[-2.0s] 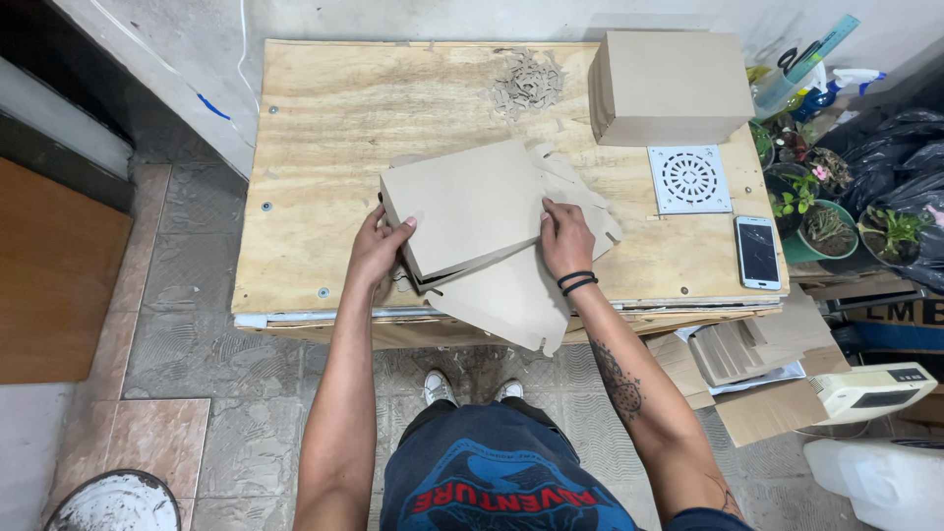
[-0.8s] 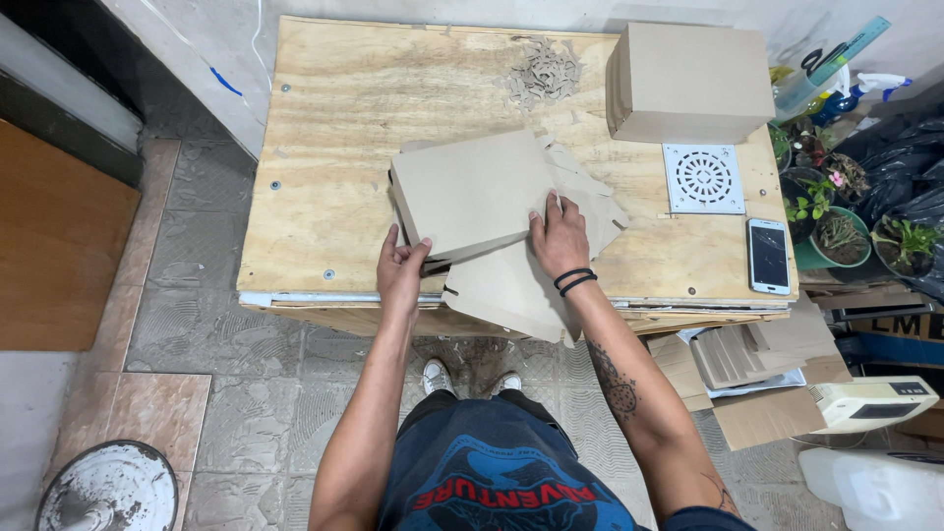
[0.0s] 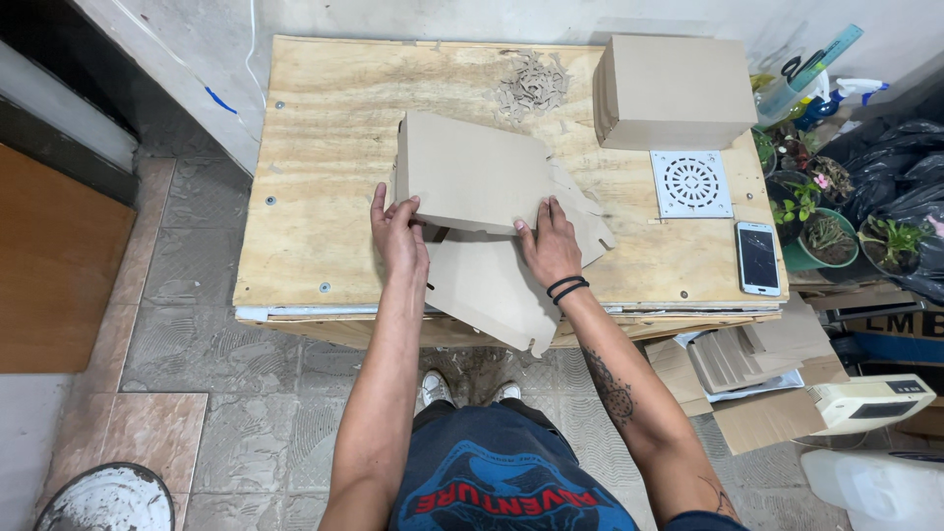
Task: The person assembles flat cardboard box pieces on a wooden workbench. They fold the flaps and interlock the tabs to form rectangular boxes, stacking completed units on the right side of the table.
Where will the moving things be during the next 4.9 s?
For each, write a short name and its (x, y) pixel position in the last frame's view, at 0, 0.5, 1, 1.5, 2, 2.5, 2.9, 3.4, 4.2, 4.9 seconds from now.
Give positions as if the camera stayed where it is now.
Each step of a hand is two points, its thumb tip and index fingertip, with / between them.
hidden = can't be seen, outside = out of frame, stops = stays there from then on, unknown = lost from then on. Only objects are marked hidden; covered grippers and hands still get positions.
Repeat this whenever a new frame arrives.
cardboard box with lid: (476, 174) (488, 180) (495, 187) (495, 208) (494, 188) (501, 180) (498, 182) (495, 184) stops
left hand: (420, 201)/(380, 186) (461, 233)/(402, 198) (415, 216)/(417, 184) (448, 237)/(446, 243) (445, 223)/(441, 237) (473, 223)/(464, 244) (468, 234)/(459, 253) (466, 239)/(455, 257) (458, 247)/(449, 257) (449, 245)/(447, 253)
right hand: (518, 219)/(542, 204) (507, 238)/(503, 184) (521, 215)/(526, 182) (528, 211)/(524, 188) (524, 280)/(518, 218) (491, 255)/(520, 203) (485, 258)/(515, 207) (478, 261)/(516, 208) (477, 258)/(513, 206) (471, 267)/(509, 210)

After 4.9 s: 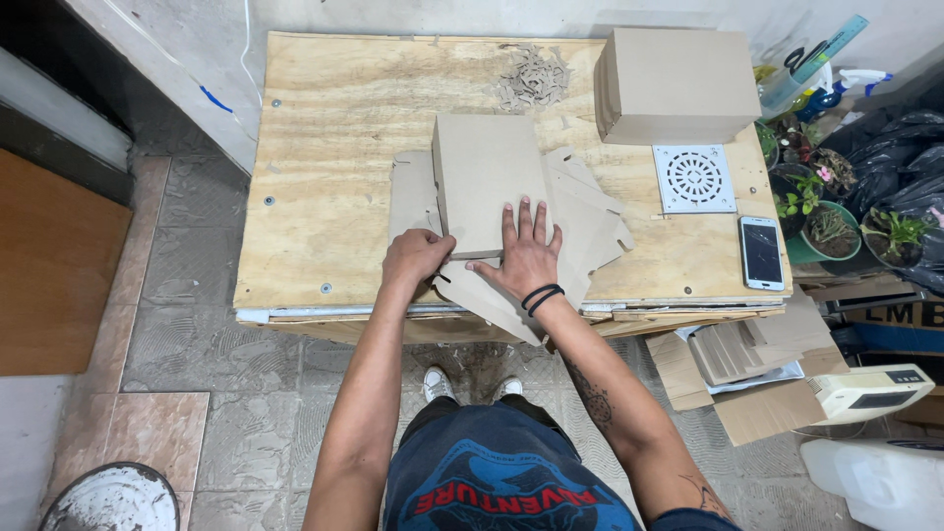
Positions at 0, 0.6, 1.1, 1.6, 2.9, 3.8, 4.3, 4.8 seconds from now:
cardboard box with lid: (488, 184) (488, 186) (504, 156) (518, 173) (695, 80) (691, 64) (692, 56) (692, 56)
die-cut cardboard box piece: (491, 291) (491, 291) (491, 291) (491, 291) (491, 291) (491, 291) (491, 291) (523, 237)
left hand: (447, 246)/(445, 253) (447, 227)/(437, 226) (432, 208)/(428, 188) (437, 174)/(417, 154) (662, 95)/(631, 68) (667, 73)/(643, 48) (661, 75)/(619, 59) (502, 199)/(479, 172)
right hand: (469, 267)/(507, 209) (517, 218)/(517, 206) (527, 227)/(553, 190) (582, 197)/(579, 210) (793, 110)/(788, 100) (779, 81)/(776, 72) (806, 82)/(814, 72) (621, 175)/(625, 163)

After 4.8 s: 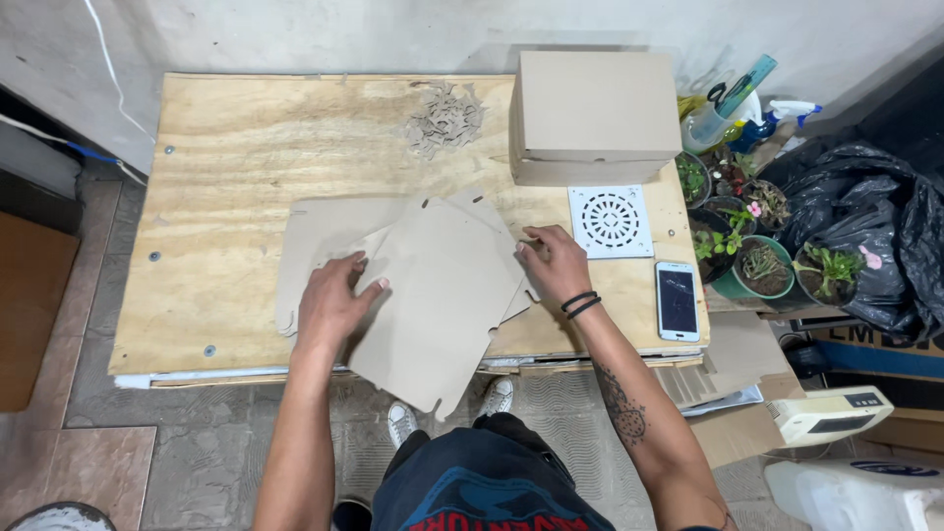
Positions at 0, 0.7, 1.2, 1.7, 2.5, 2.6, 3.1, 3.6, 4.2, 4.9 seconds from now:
die-cut cardboard box piece: (438, 302) (426, 307) (426, 315) (410, 327) (414, 330) (414, 327) (411, 293) (419, 334) (403, 349) (402, 347)
left hand: (382, 287)/(362, 257) (339, 305)/(353, 276) (359, 261)/(379, 256) (354, 285)/(375, 274) (385, 306)/(396, 276) (383, 302)/(395, 277) (319, 283)/(310, 256) (364, 261)/(383, 247) (370, 289)/(392, 270) (367, 288)/(377, 261)
right hand: (518, 246)/(524, 231) (504, 281)/(516, 278) (492, 299)/(499, 284) (449, 290)/(440, 277) (421, 289)/(421, 275) (426, 281)/(425, 275) (471, 253)/(468, 250) (458, 291)/(463, 267) (427, 289)/(410, 272) (417, 274)/(419, 274)

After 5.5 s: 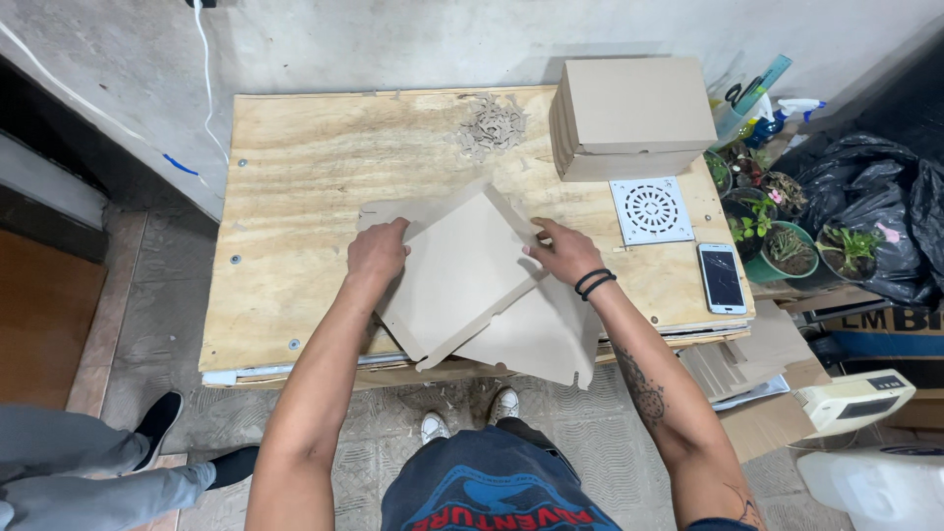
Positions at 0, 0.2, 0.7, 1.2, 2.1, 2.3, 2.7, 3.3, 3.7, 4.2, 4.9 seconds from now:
die-cut cardboard box piece: (459, 274) (465, 273) (470, 276) (472, 292) (457, 283) (455, 274) (476, 286) (479, 289) (482, 289) (486, 288) (475, 277)
flat die-cut cardboard sheet: (534, 324) (541, 321) (562, 290) (538, 238) stops
left hand: (404, 249)/(404, 225) (404, 251)/(405, 230) (418, 227)/(435, 221) (443, 253)/(461, 242) (383, 240)/(365, 221) (383, 232)/(378, 215) (413, 241)/(419, 220) (419, 233)/(430, 227) (428, 229)/(436, 228) (426, 235)/(436, 239) (410, 215)/(396, 211)
right hand: (528, 247)/(532, 222) (589, 255)/(596, 229) (560, 220)/(563, 205) (493, 259)/(485, 245) (483, 224)/(483, 224) (483, 209)/(483, 209) (484, 241)/(477, 230) (464, 241)/(445, 234) (467, 239)/(450, 236) (459, 234)/(450, 232) (484, 192)/(482, 191)

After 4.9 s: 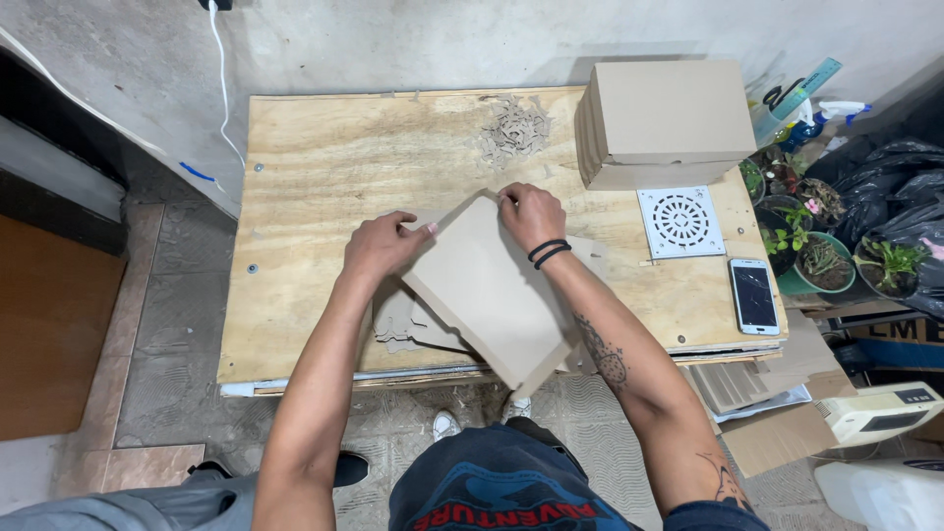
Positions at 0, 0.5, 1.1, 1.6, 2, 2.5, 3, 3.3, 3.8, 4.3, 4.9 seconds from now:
die-cut cardboard box piece: (494, 289) (479, 300) (479, 310) (479, 314) (480, 314) (482, 314) (488, 316) (464, 301) (476, 283) (488, 294) (483, 302)
left hand: (429, 228)/(414, 221) (426, 237)/(427, 220) (433, 245)/(431, 226) (428, 243)/(437, 231) (424, 238)/(434, 232) (432, 233)/(439, 231) (428, 234)/(435, 225) (419, 234)/(407, 222) (388, 216)/(392, 223) (412, 250)/(406, 233) (411, 268)/(413, 238)
right hand: (505, 199)/(503, 198) (536, 244)/(539, 240) (468, 233)/(453, 222) (467, 239)/(452, 239) (468, 237)/(453, 238) (466, 238)/(455, 235) (455, 233)/(454, 234) (483, 204)/(481, 202) (548, 217)/(549, 218) (559, 257)/(573, 258) (456, 255)/(438, 246)

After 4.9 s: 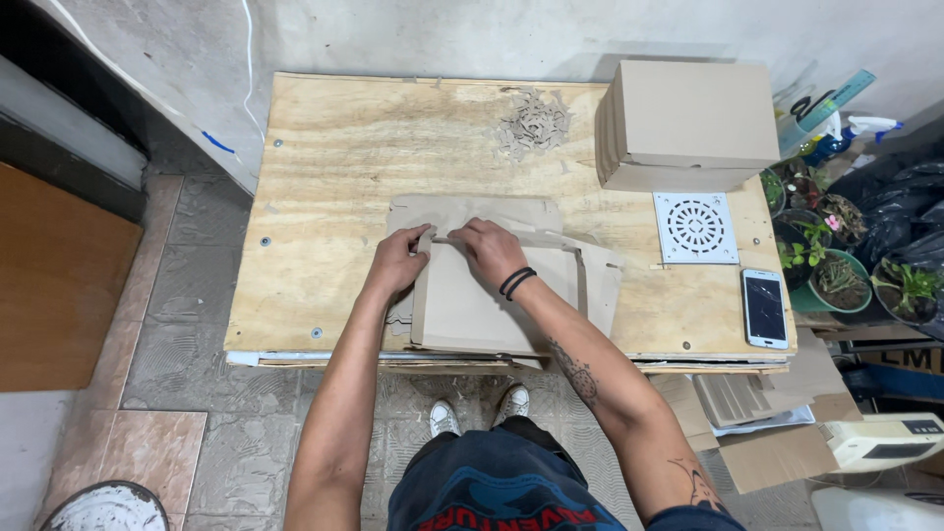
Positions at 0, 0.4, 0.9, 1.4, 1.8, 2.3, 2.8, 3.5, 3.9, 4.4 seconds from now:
left hand: (424, 255)/(428, 226) (426, 253)/(438, 237) (425, 251)/(438, 239) (431, 250)/(447, 241) (427, 250)/(422, 228) (411, 224)/(393, 206) (438, 238)/(436, 218) stops
right hand: (469, 246)/(451, 235) (471, 250)/(452, 247) (472, 247)/(451, 242) (468, 244)/(453, 235) (463, 228)/(459, 226) (528, 208)/(526, 205) (527, 242)/(527, 218) (470, 233)/(453, 220) (469, 232)/(453, 226) (459, 231)/(455, 232)

